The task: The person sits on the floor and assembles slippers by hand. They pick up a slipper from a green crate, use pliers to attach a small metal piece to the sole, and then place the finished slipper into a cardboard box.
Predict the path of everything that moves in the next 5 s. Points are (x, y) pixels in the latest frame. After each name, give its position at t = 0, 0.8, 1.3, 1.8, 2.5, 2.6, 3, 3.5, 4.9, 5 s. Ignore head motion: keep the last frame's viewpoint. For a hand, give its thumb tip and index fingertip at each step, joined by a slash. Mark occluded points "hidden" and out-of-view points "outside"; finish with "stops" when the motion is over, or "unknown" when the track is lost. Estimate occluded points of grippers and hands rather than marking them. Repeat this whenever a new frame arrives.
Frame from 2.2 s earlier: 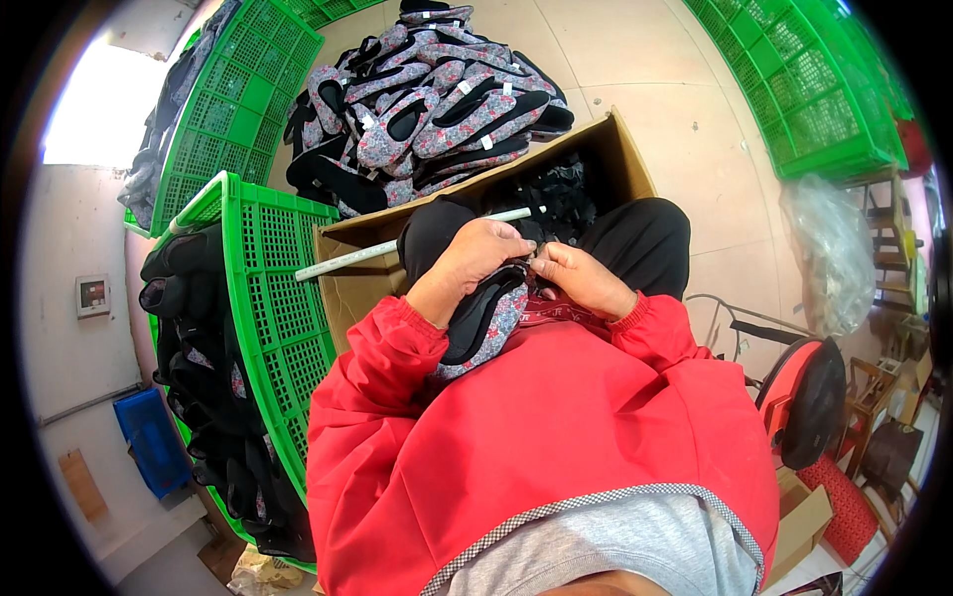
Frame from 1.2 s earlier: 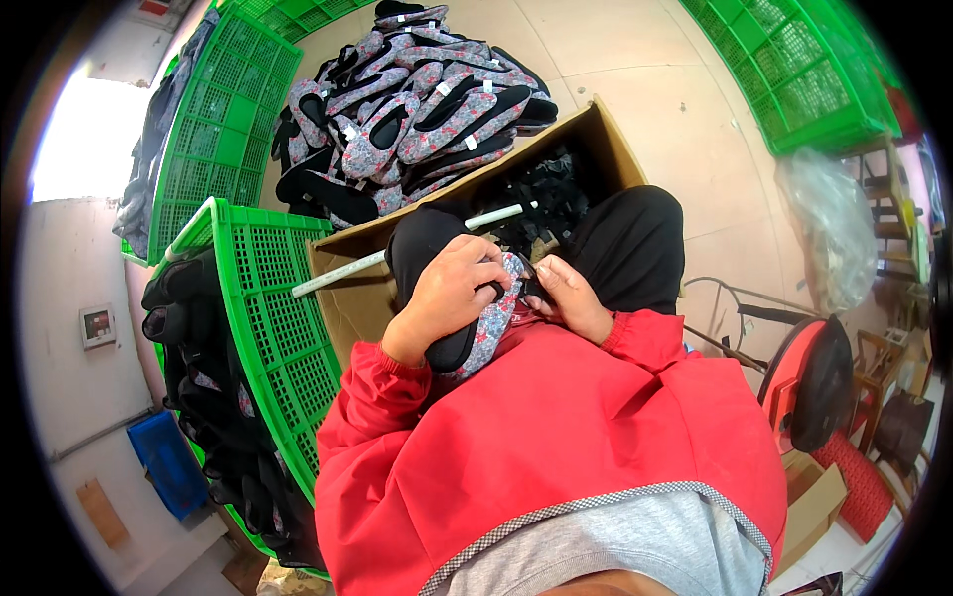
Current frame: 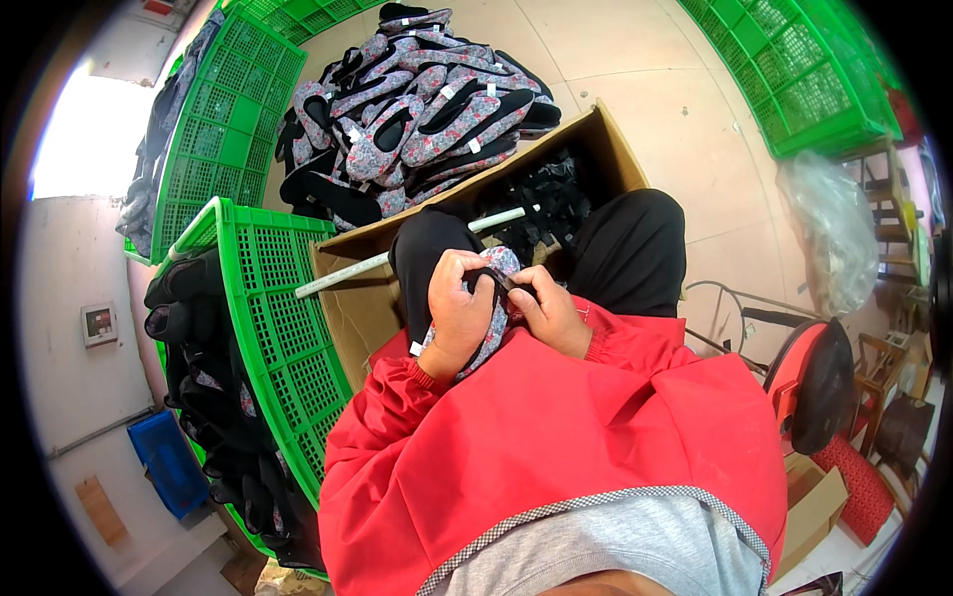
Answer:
floral slipper with black lining: (496, 317) (497, 313) (498, 310) (476, 315) (511, 270) (512, 273) (508, 305) (520, 341) (444, 273) (459, 285)
small dark thread snips: (508, 282) (509, 283) (555, 249) (512, 232) (526, 186) (524, 186) (527, 243) (524, 272) (547, 261) (554, 265)
right hand: (512, 293)/(515, 282) (514, 287)/(514, 288) (541, 258)/(545, 258) (492, 261)/(516, 223) (524, 202)/(522, 176) (524, 206)/(520, 181) (532, 260)/(520, 243) (541, 312)/(517, 305) (526, 284)/(525, 279) (538, 292)/(541, 289)

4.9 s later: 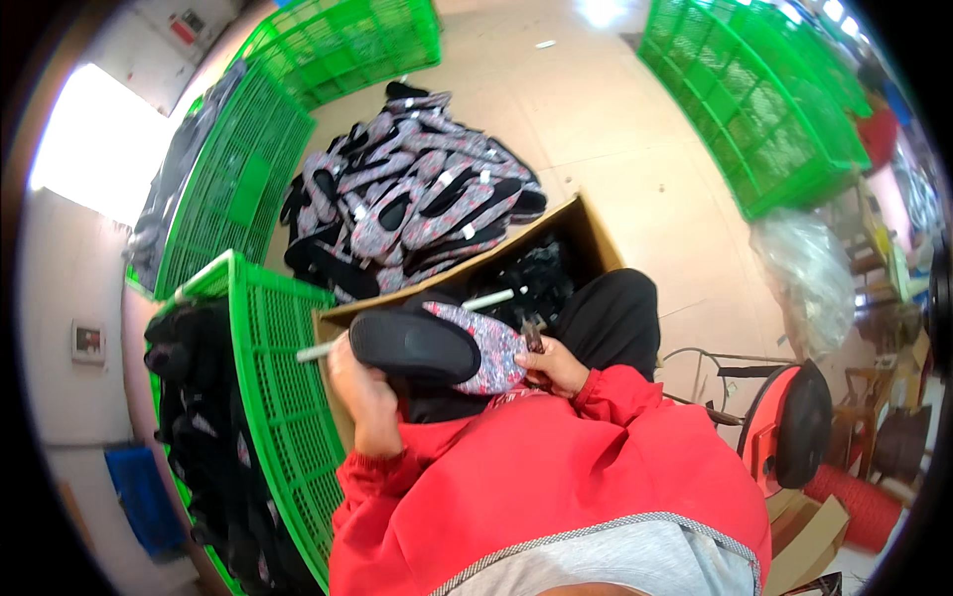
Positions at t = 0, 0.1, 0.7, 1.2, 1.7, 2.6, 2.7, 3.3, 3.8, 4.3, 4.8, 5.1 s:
floral slipper with black lining: (442, 347) (454, 358) (476, 369) stops
left hand: (345, 336)/(355, 323) (327, 344)/(331, 331) outside outside outside outside outside outside outside outside outside outside

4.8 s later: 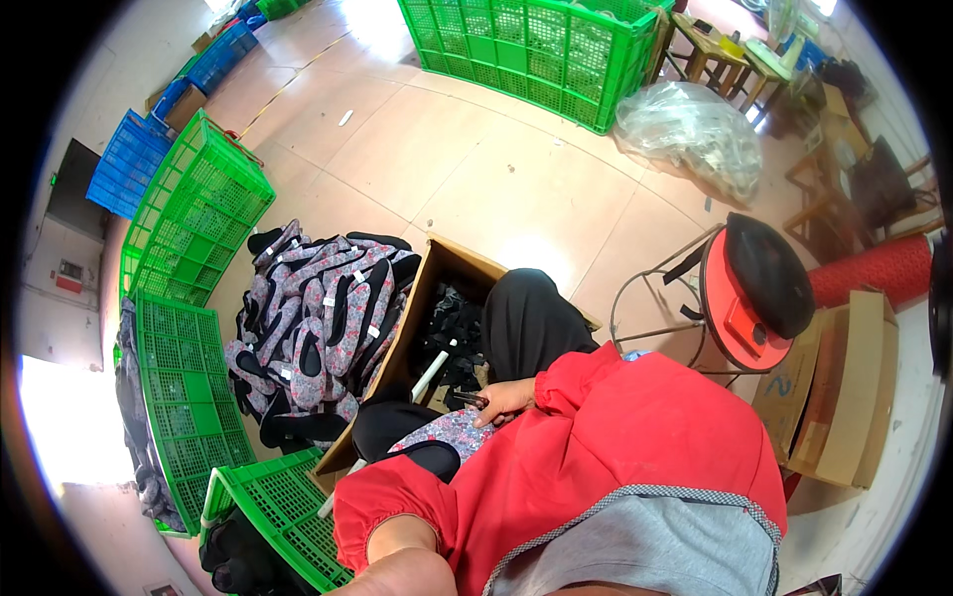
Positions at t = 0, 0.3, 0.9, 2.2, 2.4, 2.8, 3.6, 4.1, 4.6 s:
floral slipper with black lining: (441, 441) (442, 441) (479, 434) hidden hidden hidden hidden hidden (406, 412)
small dark thread snips: (469, 398) (470, 398) (482, 404) (484, 403) (482, 401) (483, 402) (481, 401) (475, 376) (467, 341)
left hand: outside outside (465, 313)/(428, 303) (471, 244)/(448, 229) (478, 252)/(456, 239) (479, 256)/(464, 245) (485, 261)/(474, 254) (499, 283)/(505, 278) (394, 452)/(385, 442)
right hand: (475, 427)/(475, 415) (476, 428)/(476, 415) (473, 426)/(482, 416) (474, 425)/(488, 415) (474, 425)/(489, 416) (475, 426)/(490, 417) (474, 429)/(488, 419) (471, 421)/(481, 416) (449, 375)/(444, 363)

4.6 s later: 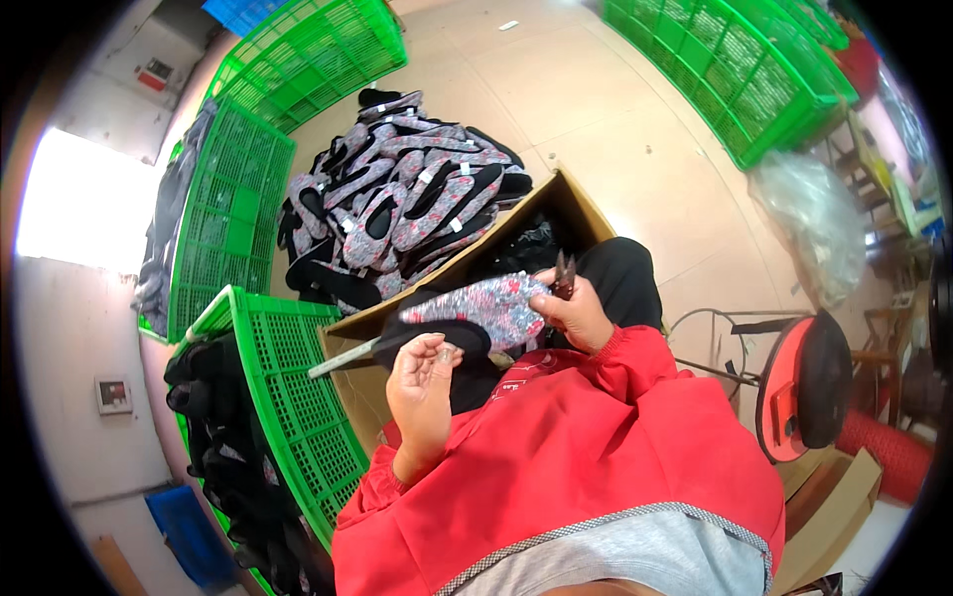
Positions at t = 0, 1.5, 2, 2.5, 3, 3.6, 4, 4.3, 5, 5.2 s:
floral slipper with black lining: (469, 314) (500, 292) (499, 327) (481, 355) (469, 345) (462, 350) (453, 346) (451, 345) (463, 366) (460, 365)
small dark thread snips: (564, 277) (561, 247) hidden hidden hidden (461, 301) (460, 319) (460, 325) (481, 317) (471, 325)
left hand: (444, 349)/(439, 334) (479, 289)/(490, 286) (475, 307)/(487, 318) (463, 330)/(456, 337) (448, 337)/(440, 342) (445, 360)/(450, 367) (464, 371)/(449, 372) (458, 374)/(442, 370) (432, 382)/(425, 360) (445, 374)/(428, 353)
right hand: (532, 300)/(531, 287) (534, 258)/(525, 256) (509, 335)/(504, 305) (481, 356)/(480, 343) (455, 332)/(460, 316) (444, 327)/(452, 318) (444, 330)/(450, 320) (445, 333)/(450, 323) (469, 342)/(472, 326) (466, 341)/(468, 330)

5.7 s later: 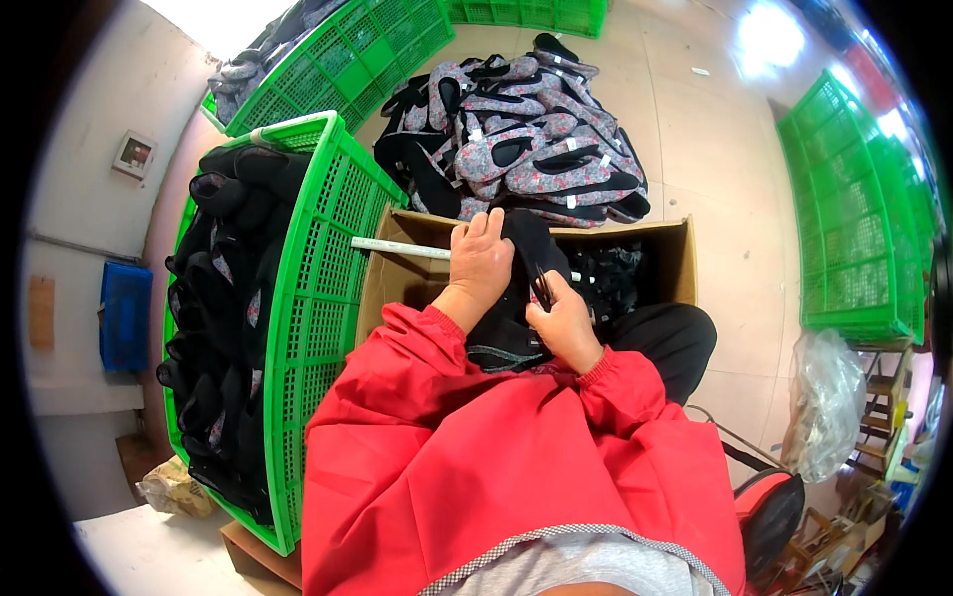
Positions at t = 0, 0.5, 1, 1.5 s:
floral slipper with black lining: (520, 286) (517, 299) (517, 301) (521, 315)
small dark thread snips: (542, 291) (540, 301) (574, 300) (552, 306)
left hand: (506, 252)/(502, 251) (495, 267)/(491, 262) (466, 257)/(465, 230) (500, 244)/(501, 218)
right hand: (534, 304)/(540, 296) (532, 318)/(538, 308) (552, 319)/(559, 310) (551, 321)/(554, 306)

